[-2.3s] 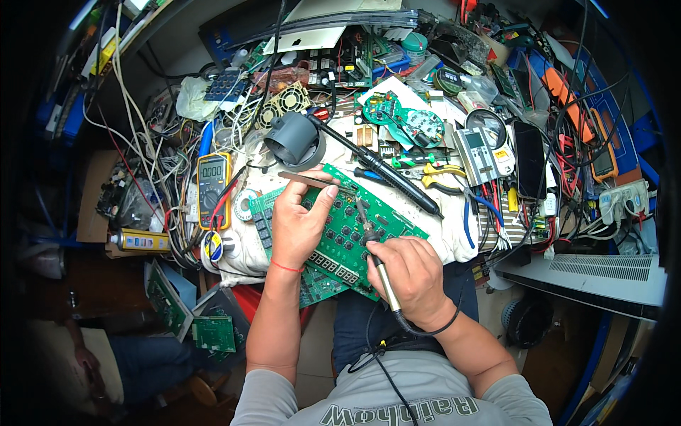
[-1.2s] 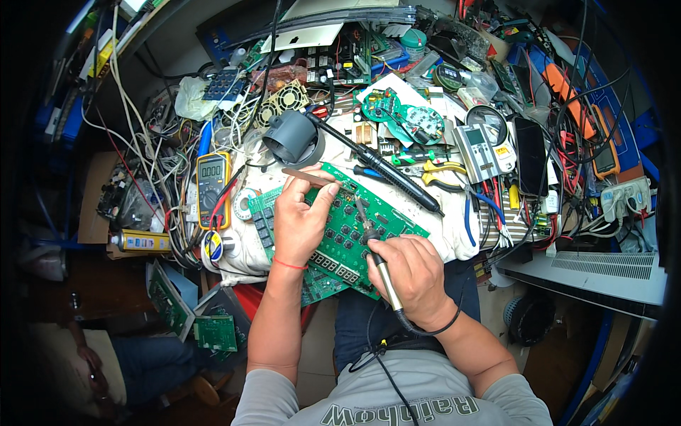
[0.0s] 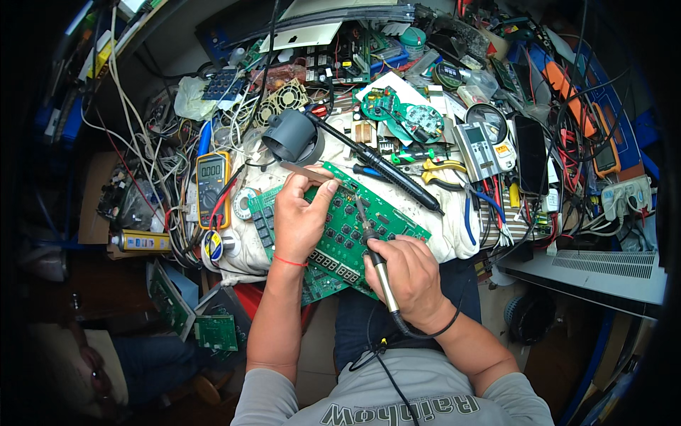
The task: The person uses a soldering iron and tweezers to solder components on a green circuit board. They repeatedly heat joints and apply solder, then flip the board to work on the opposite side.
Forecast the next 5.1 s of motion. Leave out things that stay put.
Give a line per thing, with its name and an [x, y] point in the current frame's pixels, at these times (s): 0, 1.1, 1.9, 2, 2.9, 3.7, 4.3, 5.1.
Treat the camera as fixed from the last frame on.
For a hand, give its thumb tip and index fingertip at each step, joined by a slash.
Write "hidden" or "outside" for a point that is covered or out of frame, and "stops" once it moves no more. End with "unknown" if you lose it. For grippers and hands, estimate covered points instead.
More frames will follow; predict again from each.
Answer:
soldering iron: [376, 255] [376, 255] [376, 255] [383, 253] [445, 234] [445, 245] [422, 221] [425, 220]
metal tweezers: [314, 176] [314, 178] [310, 178] [310, 178] [221, 258] [226, 262] [289, 192] [296, 191]
left hand: [333, 183]/[329, 177] [330, 184]/[325, 176] [329, 183]/[325, 177] [330, 185]/[326, 177] [232, 250]/[227, 246] [235, 258]/[228, 252] [312, 193]/[305, 178] [316, 192]/[309, 178]

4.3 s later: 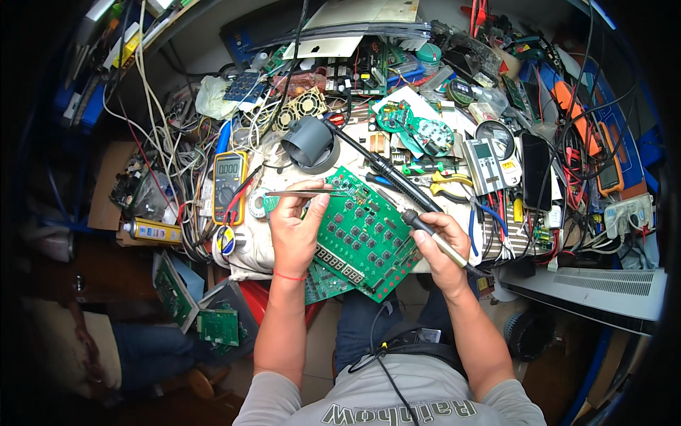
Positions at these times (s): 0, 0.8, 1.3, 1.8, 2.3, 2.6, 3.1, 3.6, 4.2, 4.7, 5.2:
soldering iron: [428, 230] [431, 229] [441, 220] [387, 276] [410, 280] [481, 237] [495, 224] [498, 253] [497, 264] stops
metal tweezers: [304, 194] [311, 193] [247, 235] [272, 238] [265, 213] [277, 190] [274, 273] [264, 259] [262, 257] [366, 206] [340, 162]
green circuit board with buttons and digit display: [364, 233] [364, 233] [364, 233] [358, 232] [357, 225] [417, 191] [423, 188] [432, 201] [429, 211] stops
white tape roll: hidden hidden hidden hidden hidden [362, 206] [362, 206] [362, 206] [362, 206] [355, 193] [344, 159]
left hand: [326, 197]/[320, 181] [329, 196]/[324, 182] [249, 234]/[257, 222] [272, 237]/[282, 231] [260, 207]/[278, 195] [278, 194]/[295, 174] [277, 273]/[285, 266] [274, 259]/[283, 256] [276, 256]/[278, 247] [368, 207]/[347, 201] [328, 171]/[324, 152]
right hand: [417, 235]/[419, 217] [421, 230]/[419, 218] [436, 219]/[430, 205] [378, 304]/[370, 286] [398, 286]/[389, 282] [459, 231]/[467, 211] [477, 225]/[488, 211] [475, 255]/[490, 247] [469, 268]/[484, 264] [470, 266]/[484, 262] [470, 262]/[484, 261]

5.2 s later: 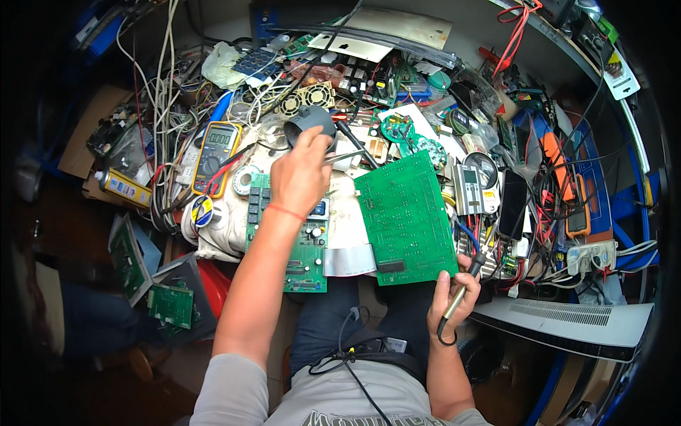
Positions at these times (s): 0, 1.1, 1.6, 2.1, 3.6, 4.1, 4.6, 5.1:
soldering iron: [468, 278] [423, 257] [418, 247] [405, 244] hidden [405, 246] stops
metal tweezers: [338, 158] [285, 226] [309, 206] [335, 202] [345, 208] stops
left hand: [324, 164]/[325, 143] [287, 228]/[305, 215] [333, 209]/[325, 192] [355, 201]/[350, 190] [358, 208]/[357, 198] stops
right hand: [442, 275]/[457, 274] [412, 265]/[423, 238] [407, 251]/[415, 234] [398, 250]/[402, 234] unknown

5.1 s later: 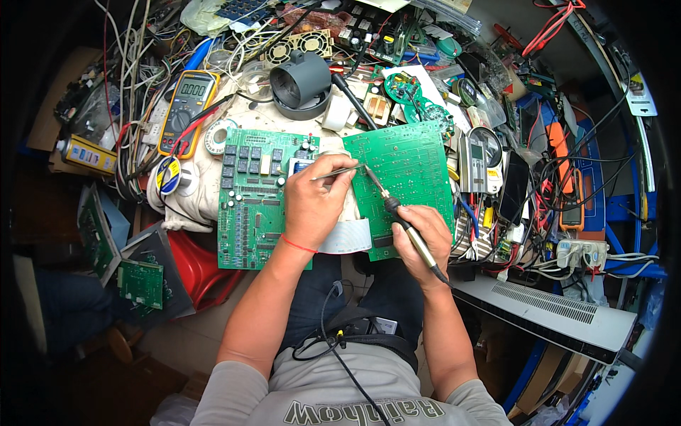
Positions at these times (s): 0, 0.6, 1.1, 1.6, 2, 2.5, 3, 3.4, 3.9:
soldering iron: [403, 222] [428, 220] [435, 226] [463, 231] [517, 150] [504, 89] [519, 91] [532, 153] [414, 226]
metal tweezers: [334, 174] [308, 178] [272, 207] [276, 218] [287, 219] [271, 217] [273, 213] [293, 198] [332, 177]
left hand: [351, 173]/[352, 162] [333, 180]/[329, 165] [299, 208]/[292, 190] [301, 223]/[293, 206] [308, 224]/[298, 207] [295, 222]/[280, 206] [296, 220]/[282, 203] [319, 205]/[310, 186] [350, 177]/[348, 165]
right hand: [396, 227]/[401, 208] [423, 222]/[427, 204] [446, 230]/[433, 212] [477, 236]/[466, 213] [512, 136]/[516, 128] [494, 76]/[501, 67] [523, 90]/[517, 85] [552, 167]/[534, 144] [403, 231]/[414, 213]

